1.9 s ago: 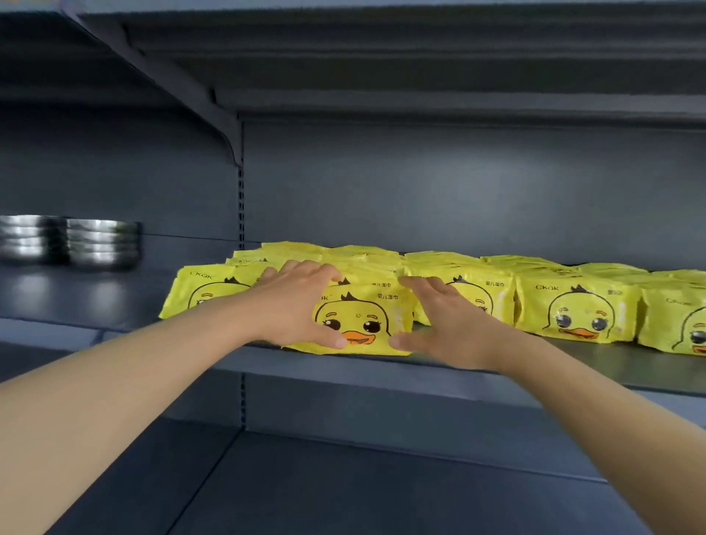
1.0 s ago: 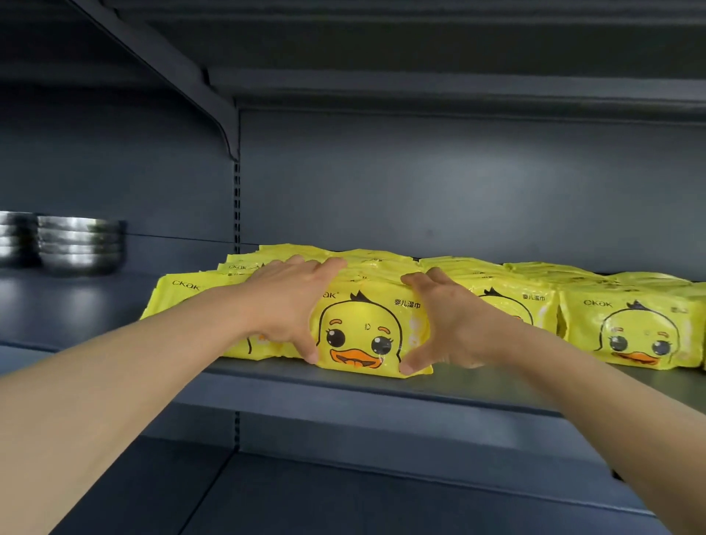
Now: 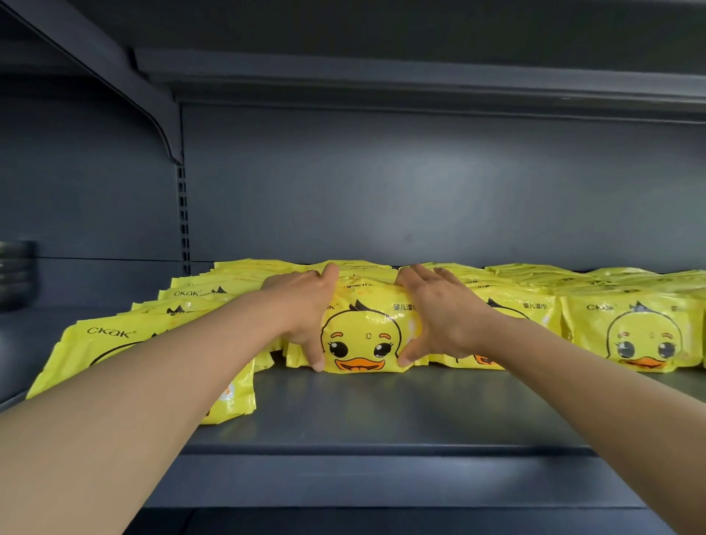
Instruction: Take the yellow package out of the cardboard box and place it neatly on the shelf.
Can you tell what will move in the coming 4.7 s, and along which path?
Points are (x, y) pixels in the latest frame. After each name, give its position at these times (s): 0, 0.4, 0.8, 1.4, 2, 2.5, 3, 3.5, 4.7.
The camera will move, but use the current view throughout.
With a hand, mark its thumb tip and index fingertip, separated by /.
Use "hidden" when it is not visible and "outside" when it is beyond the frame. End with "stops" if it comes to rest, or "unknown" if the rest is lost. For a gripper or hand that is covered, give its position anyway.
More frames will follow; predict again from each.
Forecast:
yellow duck wipes package: (361, 331) (370, 334) (370, 334) (350, 340) (341, 333) (341, 333) (341, 333) (341, 333) (357, 334)
yellow duck wipes package: (138, 355) (138, 355) (138, 355) (138, 355) (173, 369) (214, 326) (222, 323) (226, 327) (201, 328)
left hand: (328, 367)/(328, 281) (384, 374)/(380, 261) (372, 374)/(366, 275) (313, 367)/(305, 252) (131, 419)/(161, 307) (196, 355)/(207, 260) (169, 356)/(200, 265) (219, 347)/(222, 247) (348, 353)/(349, 271)
right hand: (392, 363)/(391, 281) (443, 278)/(418, 266) (419, 277)/(402, 285) (366, 280)/(347, 254) (196, 414)/(233, 303) (235, 356)/(245, 276) (254, 351)/(258, 275) (306, 301)/(292, 258) (410, 370)/(417, 275)

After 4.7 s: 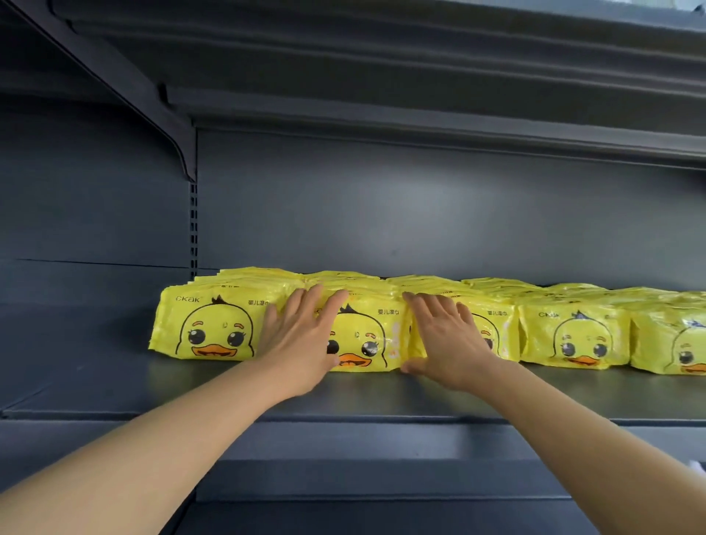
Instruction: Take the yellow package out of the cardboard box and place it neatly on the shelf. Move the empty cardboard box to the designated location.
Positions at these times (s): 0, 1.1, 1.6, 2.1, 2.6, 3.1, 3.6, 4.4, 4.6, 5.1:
yellow duck wipes package: (351, 333) (336, 320) (336, 320) (336, 320) hidden hidden hidden hidden hidden hidden
left hand: (343, 348)/(345, 280) (431, 382)/(421, 325) outside outside unknown
right hand: (394, 363)/(401, 285) (563, 397)/(549, 331) outside outside outside outside outside outside unknown

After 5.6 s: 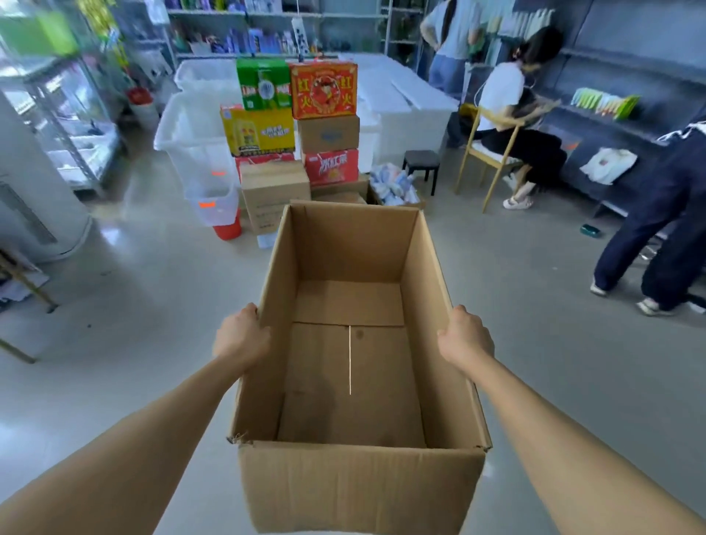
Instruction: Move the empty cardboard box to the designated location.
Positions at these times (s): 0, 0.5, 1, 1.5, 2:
open brown cardboard box: (355, 366) (324, 255) (312, 190) (290, 162) (277, 159)
left hand: (263, 326)/(258, 323) (252, 215)/(249, 214) (258, 150)/(255, 150) (247, 127)/(243, 128) (238, 126)/(236, 126)
right hand: (448, 329)/(456, 320) (381, 201)/(385, 198) (353, 142)/(356, 141) (321, 115)/(323, 115) (300, 120)/(304, 119)

